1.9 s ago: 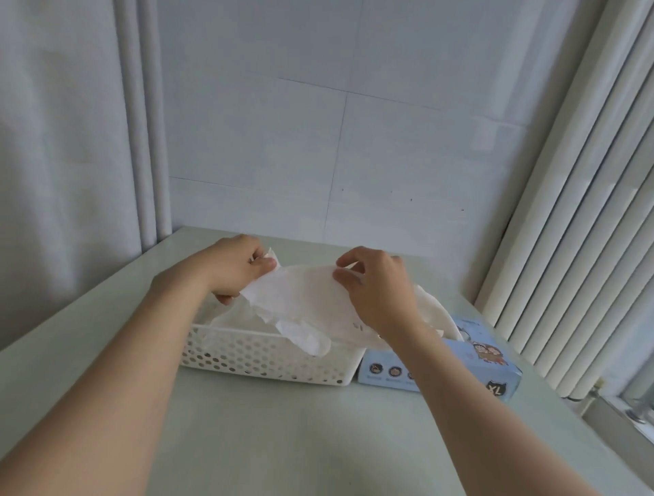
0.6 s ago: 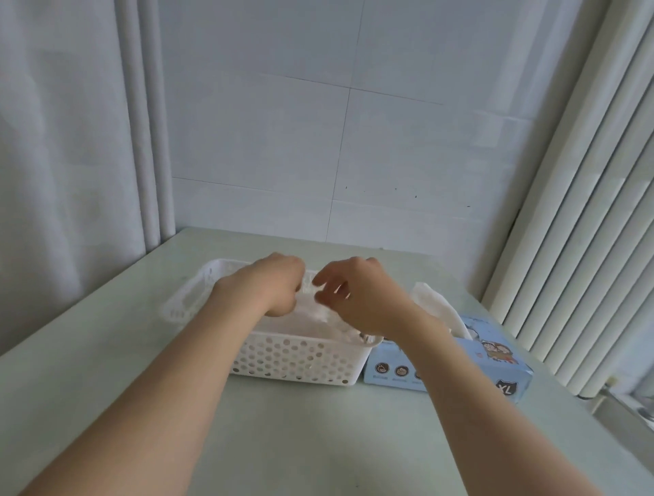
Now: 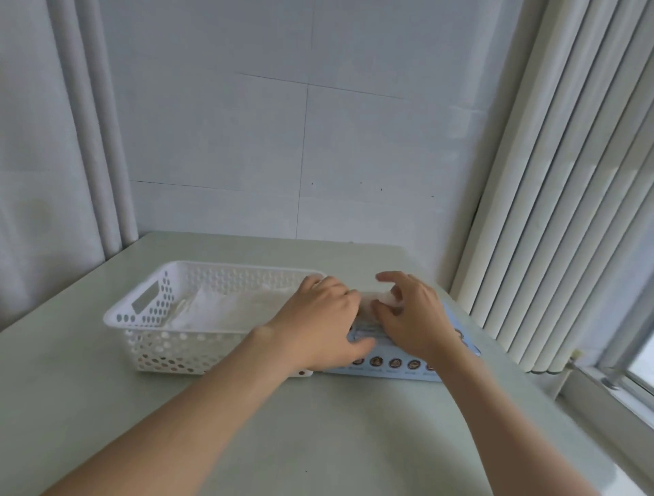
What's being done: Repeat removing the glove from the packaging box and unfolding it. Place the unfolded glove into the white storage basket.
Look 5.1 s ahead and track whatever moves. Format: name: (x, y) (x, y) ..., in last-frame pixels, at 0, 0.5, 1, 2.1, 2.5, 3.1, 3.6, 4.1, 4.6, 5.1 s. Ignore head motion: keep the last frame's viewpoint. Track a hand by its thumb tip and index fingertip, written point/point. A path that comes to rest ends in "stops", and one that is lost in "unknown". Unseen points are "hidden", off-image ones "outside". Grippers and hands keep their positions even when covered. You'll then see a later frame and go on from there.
white disposable glove: (372, 307) (386, 307) (399, 299) (411, 302) (401, 306) (365, 321) (358, 325) (346, 308) (268, 287) (218, 304)
left hand: (376, 337)/(354, 315) (377, 339)/(360, 292) (375, 331)/(374, 297) (365, 256)/(379, 279) (391, 275)/(387, 282) (358, 246)/(360, 260) (360, 253)/(343, 269) (316, 219)/(311, 246) (238, 233)/(222, 249) (203, 266)/(178, 261)
right hand: (379, 304)/(374, 284) (389, 288)/(393, 289) (419, 267)/(409, 265) (450, 250)/(436, 257) (439, 265)/(428, 266) (383, 301)/(368, 283) (386, 303)/(359, 298) (373, 303)/(398, 313) (322, 257)/(319, 260) (282, 289)/(291, 276)

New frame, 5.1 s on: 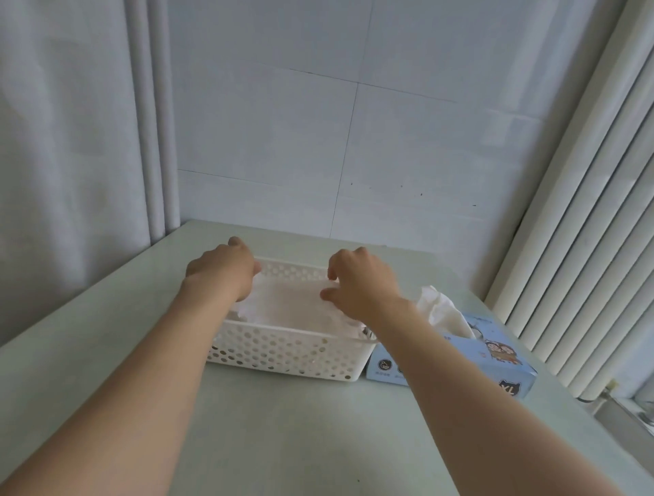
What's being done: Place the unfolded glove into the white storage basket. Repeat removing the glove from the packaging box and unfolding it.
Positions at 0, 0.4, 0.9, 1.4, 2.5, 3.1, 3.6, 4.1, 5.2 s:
white disposable glove: (291, 304) (315, 314) (315, 314) (315, 314) (315, 314) (315, 314) (315, 314) (315, 314) hidden
white disposable glove: (442, 312) (442, 312) (442, 312) (442, 312) (490, 305) (461, 303) (435, 331) (427, 332) (297, 297)
left hand: (252, 260)/(228, 253) (291, 326)/(290, 297) (286, 305)/(292, 301) (417, 304)/(415, 295) (417, 338)/(416, 328) (435, 282)/(434, 279) (427, 257)/(418, 271) (410, 246)/(387, 272) (264, 254)/(245, 270)
right hand: (328, 290)/(338, 277) (323, 339)/(310, 296) (316, 321)/(313, 290) (443, 317)/(451, 288) (539, 265)/(519, 269) (465, 280)/(453, 286) (423, 283)/(409, 291) (437, 303)/(425, 310) (331, 265)/(336, 279)

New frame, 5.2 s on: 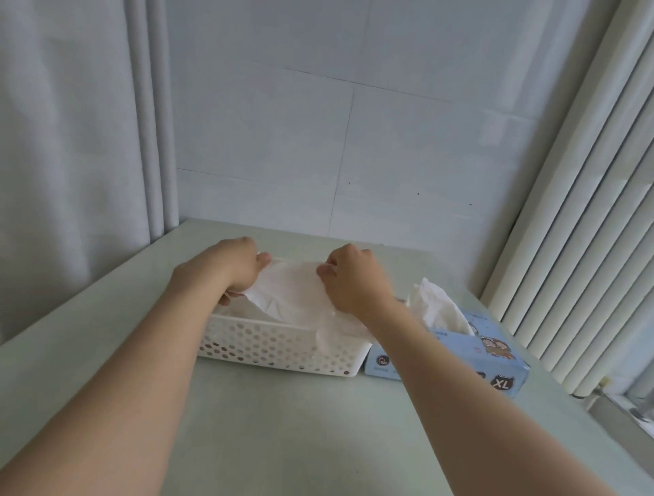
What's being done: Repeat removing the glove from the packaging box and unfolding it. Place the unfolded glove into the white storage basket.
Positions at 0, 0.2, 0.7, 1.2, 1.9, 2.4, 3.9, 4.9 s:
white disposable glove: (296, 294) (277, 297) (301, 307) (301, 307) (301, 307) (301, 307) (301, 307) hidden
white disposable glove: (437, 309) (437, 309) (437, 309) (437, 309) (428, 302) (436, 299) (426, 311) (367, 303)
left hand: (263, 252)/(244, 268) (240, 260)/(228, 257) (285, 323)/(291, 293) (282, 331)/(292, 294) (421, 347)/(404, 311) (413, 344)/(411, 327) (411, 258)/(415, 262) (322, 235)/(327, 245)
right hand: (329, 263)/(334, 277) (314, 275)/(328, 275) (298, 335)/(296, 292) (305, 327)/(307, 292) (426, 307)/(432, 286) (456, 278)/(442, 275) (453, 260)/(409, 291) (414, 294)/(404, 291)

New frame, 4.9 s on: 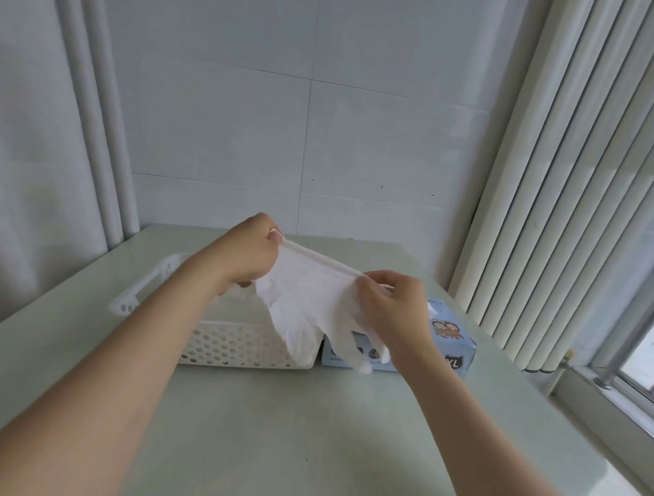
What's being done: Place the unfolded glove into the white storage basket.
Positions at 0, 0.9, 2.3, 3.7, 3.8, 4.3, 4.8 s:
white disposable glove: (312, 295) (227, 302) stops
white disposable glove: hidden (396, 303) (377, 305) (396, 287) (385, 288) (367, 310) (361, 310)
left hand: (272, 231)/(279, 241) (173, 279)/(191, 239) (351, 330)/(328, 309) (384, 270)/(382, 284) (373, 258)/(372, 279) (378, 253)/(365, 263) (345, 239)/(350, 262)
right hand: (365, 284)/(354, 282) (281, 276)/(290, 263) (375, 309)/(369, 289) (432, 248)/(413, 250) (418, 257)/(399, 253) (384, 279)/(374, 274) (393, 289)/(360, 278)

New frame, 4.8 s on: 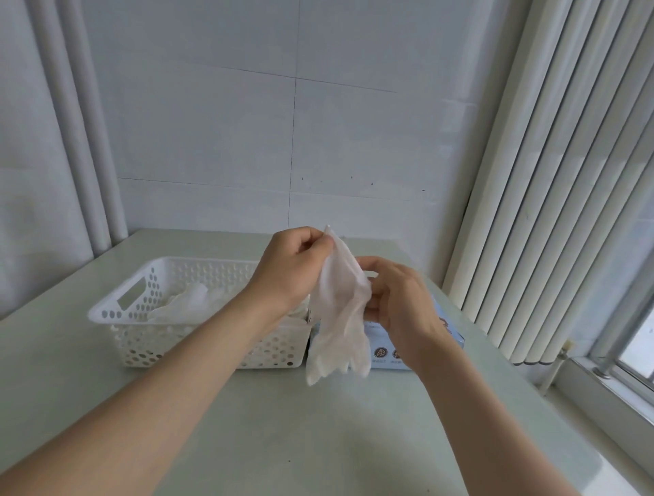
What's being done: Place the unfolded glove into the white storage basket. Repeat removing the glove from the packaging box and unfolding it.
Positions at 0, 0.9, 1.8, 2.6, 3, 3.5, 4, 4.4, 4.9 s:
white disposable glove: (339, 307) (344, 306) (233, 288) (233, 302) stops
left hand: (326, 236)/(332, 259) (333, 226)/(335, 249) (218, 247)/(221, 248) (174, 270)/(174, 252) (168, 273)/(180, 266) (225, 329)/(232, 294) (232, 302)/(239, 294) (324, 281)/(314, 278) (334, 297)/(323, 296)
right hand: (376, 285)/(343, 275) (357, 293)/(363, 307) (322, 255)/(315, 254) (253, 265)/(274, 261) (241, 316)/(251, 289) (259, 333)/(261, 303) (247, 324)/(258, 299) (360, 274)/(339, 272) (391, 306)/(404, 304)

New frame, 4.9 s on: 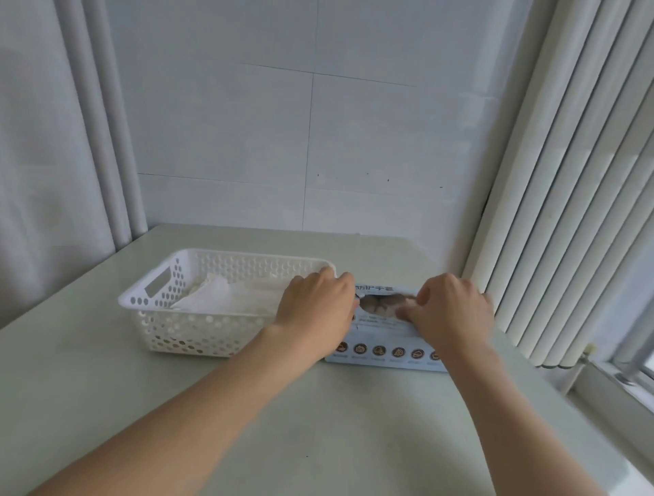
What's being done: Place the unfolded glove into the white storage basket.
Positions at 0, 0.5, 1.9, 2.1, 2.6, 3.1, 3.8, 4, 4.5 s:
white disposable glove: (391, 305) (396, 308) (405, 281) (405, 284) (397, 293) (376, 298) (370, 301) (368, 290) (342, 285)
left hand: (351, 294)/(341, 293) (392, 338)/(360, 319) (393, 335)/(378, 306) (395, 334)/(370, 315) (406, 255)/(405, 271) (398, 265)/(381, 261) (372, 228)/(361, 248) (353, 211)/(348, 235) (338, 200)/(331, 230)
right hand: (409, 305)/(423, 303) (417, 294)/(417, 306) (431, 251)/(428, 262) (435, 245)/(435, 260) (417, 246)/(425, 277) (393, 270)/(381, 271) (367, 297)/(375, 285) (399, 302)/(380, 295) (380, 270)/(372, 287)

